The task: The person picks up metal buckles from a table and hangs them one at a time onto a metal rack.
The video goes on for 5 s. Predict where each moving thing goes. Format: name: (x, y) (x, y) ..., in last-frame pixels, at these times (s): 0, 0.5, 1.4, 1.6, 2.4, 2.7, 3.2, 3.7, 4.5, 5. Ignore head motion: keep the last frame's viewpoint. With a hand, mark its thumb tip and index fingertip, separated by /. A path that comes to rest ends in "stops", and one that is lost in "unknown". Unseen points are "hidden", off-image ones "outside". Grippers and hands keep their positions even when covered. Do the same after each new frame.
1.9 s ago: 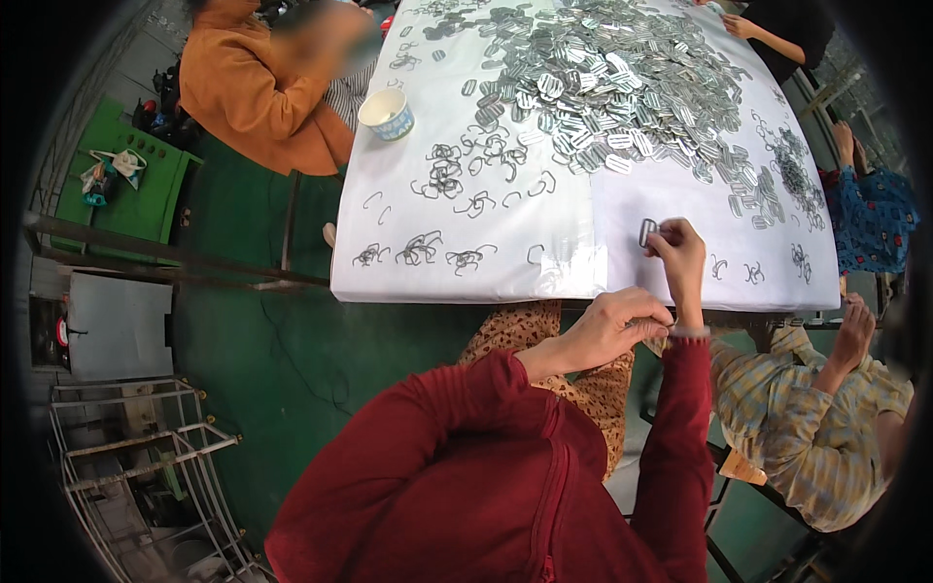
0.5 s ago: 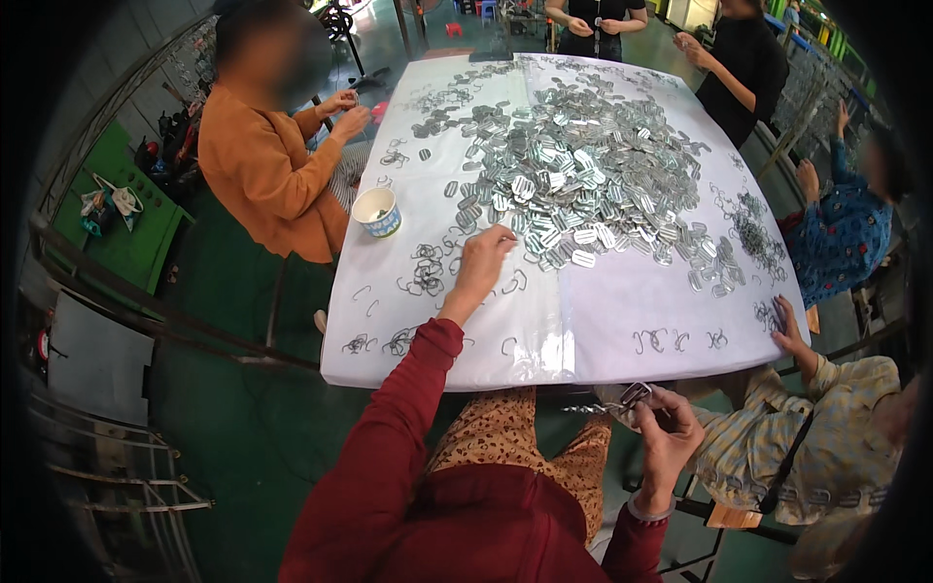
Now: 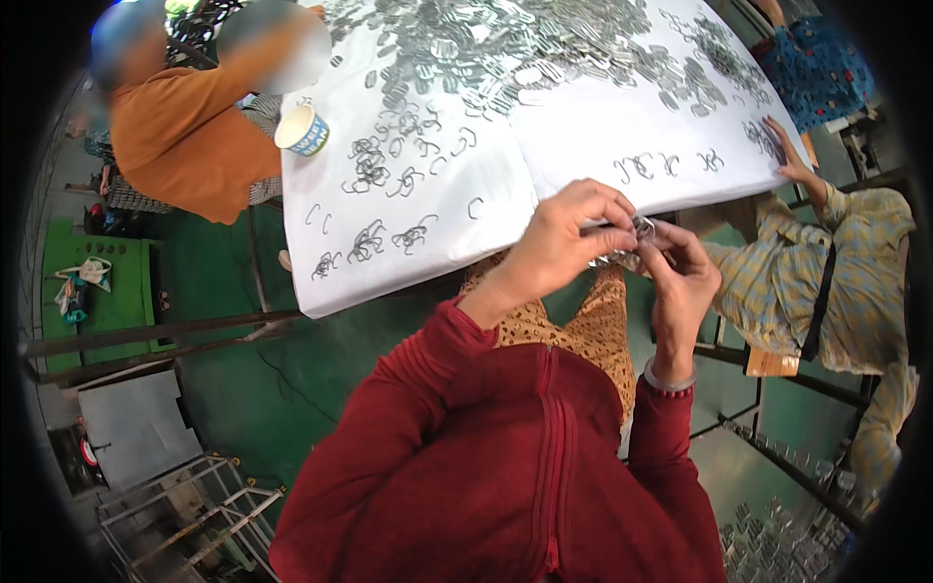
chain of metal buckles and hooks: (633, 240) (640, 243) (586, 253) (611, 237) (611, 223) (613, 224) (609, 218) (628, 215) (624, 253) (609, 264)
silver slotted buckle: hidden hidden (569, 135) (627, 190) (635, 207) (633, 211) (619, 208) (632, 210) hidden hidden
left hand: (627, 241)/(624, 228) (618, 246)/(619, 236) (604, 257)/(602, 248) (612, 243)/(610, 235) (596, 248)/(586, 198) (424, 136)/(423, 132) (428, 111)/(427, 108) (623, 221)/(618, 203) (635, 264)/(628, 248) (630, 274)/(626, 258)
right hand: (647, 243)/(653, 226) (655, 244)/(660, 212) (580, 144)/(578, 135) (634, 201)/(633, 184) (644, 220)/(649, 198) (644, 221)/(649, 194) (633, 225)/(635, 200) (638, 229)/(639, 209) (620, 101)/(617, 93) (603, 110)/(604, 105)

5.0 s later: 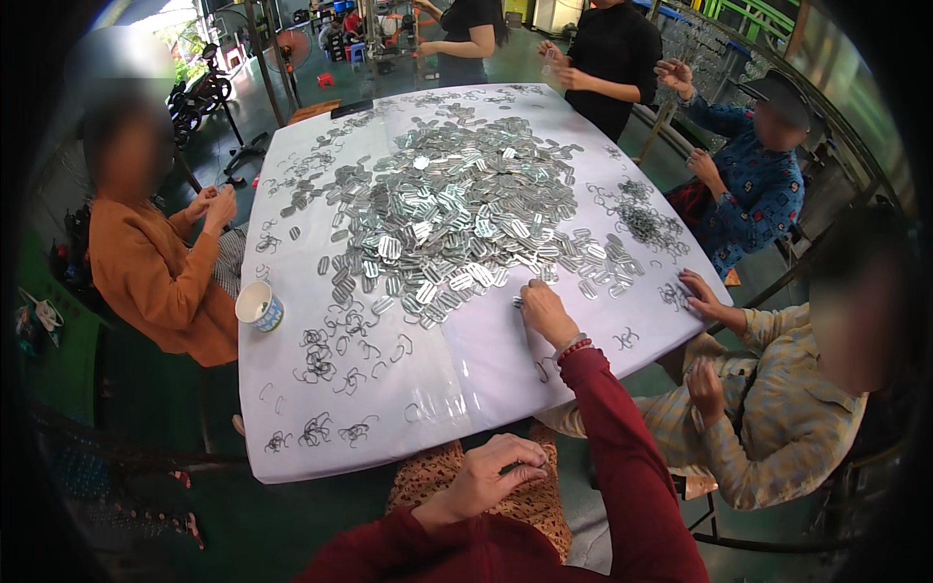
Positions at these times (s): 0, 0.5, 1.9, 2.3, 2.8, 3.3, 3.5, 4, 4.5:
chain of metal buckles and hooks: (522, 468) (521, 449) (543, 421) (551, 403) (541, 395) (596, 349) (654, 430) hidden hidden
silver slotted buckle: (520, 296) (531, 377) (541, 422) (562, 408) (586, 407) hidden hidden hidden hidden
left hand: (540, 472)/(535, 463) (539, 462)/(536, 452) (402, 354)/(394, 346) (437, 340)/(437, 335) (595, 390)/(594, 382) (704, 432)/(699, 424) (706, 420)/(694, 429) (579, 399)/(582, 400) (575, 392)/(582, 387)
right hand: (527, 303)/(528, 297) (537, 378)/(539, 366) (551, 429)/(559, 413) (573, 412)/(574, 397) (602, 410)/(601, 388) (688, 471)/(707, 467) (736, 542)/(757, 541) unknown

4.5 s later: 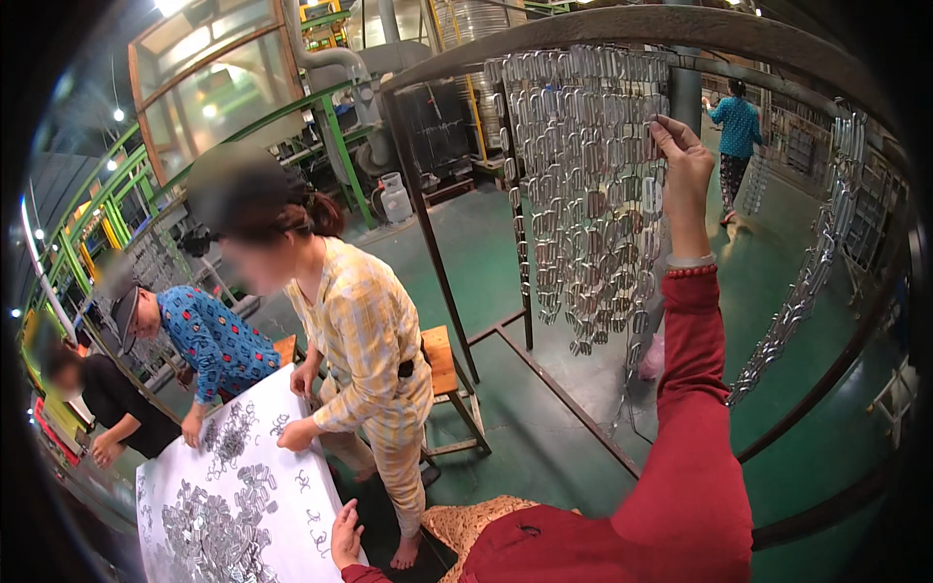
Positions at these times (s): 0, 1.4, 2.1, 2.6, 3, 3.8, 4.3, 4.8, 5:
chain of metal buckles and hooks: hidden hidden hidden outside (363, 559) (344, 566) (344, 581) outside outside
left hand: (354, 510)/(355, 501) (355, 512)/(356, 503) (421, 575)/outside outside outside (332, 574)/(332, 573) outside outside outside
right hand: (655, 124)/(655, 116) (669, 108)/(679, 87) (297, 539)/(287, 540) outside (356, 555)/(352, 556) (345, 558)/(338, 557) (329, 567)/(318, 566) (309, 582)/(304, 580) (314, 569)/(306, 569)

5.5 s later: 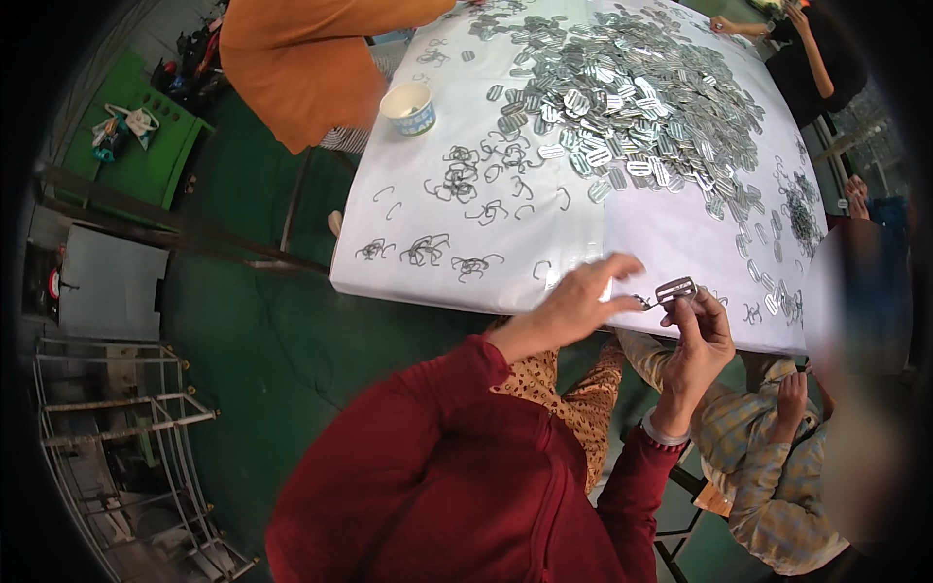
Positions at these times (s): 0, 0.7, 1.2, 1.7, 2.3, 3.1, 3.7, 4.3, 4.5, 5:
chain of metal buckles and hooks: (663, 294) (667, 323) (676, 335) (657, 354) (663, 375) (701, 362) (676, 365) (671, 366) (683, 371) (644, 357)
silver slotted buckle: (675, 290) (687, 321) (698, 340) hidden hidden hidden hidden hidden hidden hidden
silver slotted buckle: hidden hidden hidden hidden (678, 196) (717, 359) (681, 363) (675, 361) hidden hidden
left hand: (635, 287)/(636, 266) (605, 217)/(607, 214) (665, 342)/(671, 332) (658, 355)/(662, 346) (656, 384)/(661, 373) (676, 378)/(681, 360) (522, 186)/(524, 183) (665, 361)/(670, 351) (674, 377)/(677, 367) (646, 368)/(649, 357)
right hand: (683, 301)/(694, 287) (673, 328)/(680, 313) (671, 347)/(679, 332) (715, 249)/(710, 238) (676, 195)/(686, 193) (717, 370)/(733, 349) (679, 376)/(694, 356) (669, 377)/(680, 359) (670, 383)/(682, 368) (641, 231)/(624, 206)

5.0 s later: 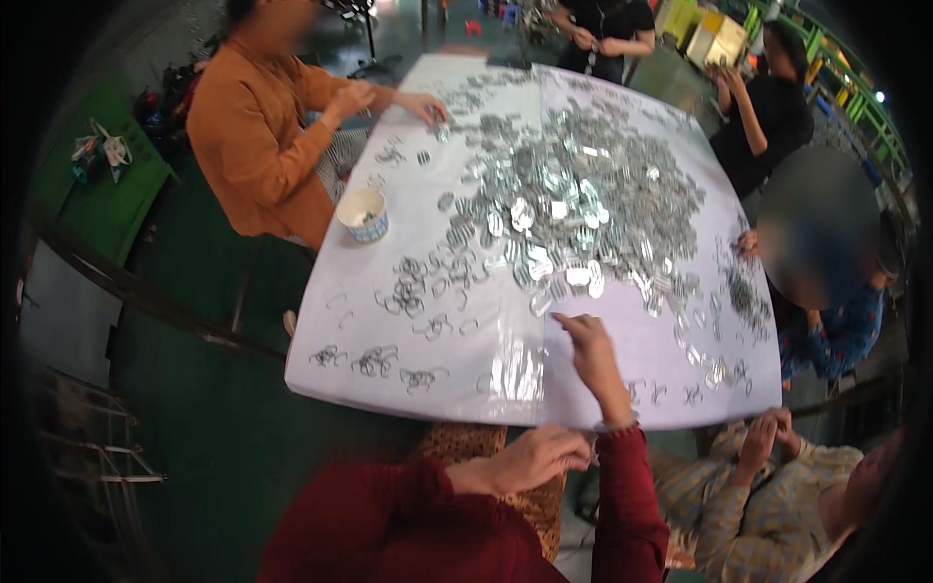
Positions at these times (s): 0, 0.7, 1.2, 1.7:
chain of metal buckles and hooks: (580, 456) (604, 442) (623, 444) (600, 451)
silver slotted buckle: (542, 303) (624, 422) (626, 444) (611, 450)
left hand: (583, 465)/(585, 456) (596, 463)/(596, 454) (607, 463)/(604, 454) (478, 306)/(491, 299)
right hand: (578, 340)/(562, 318) (625, 424)/(628, 416) (631, 451)/(640, 439) (618, 458)/(630, 445)

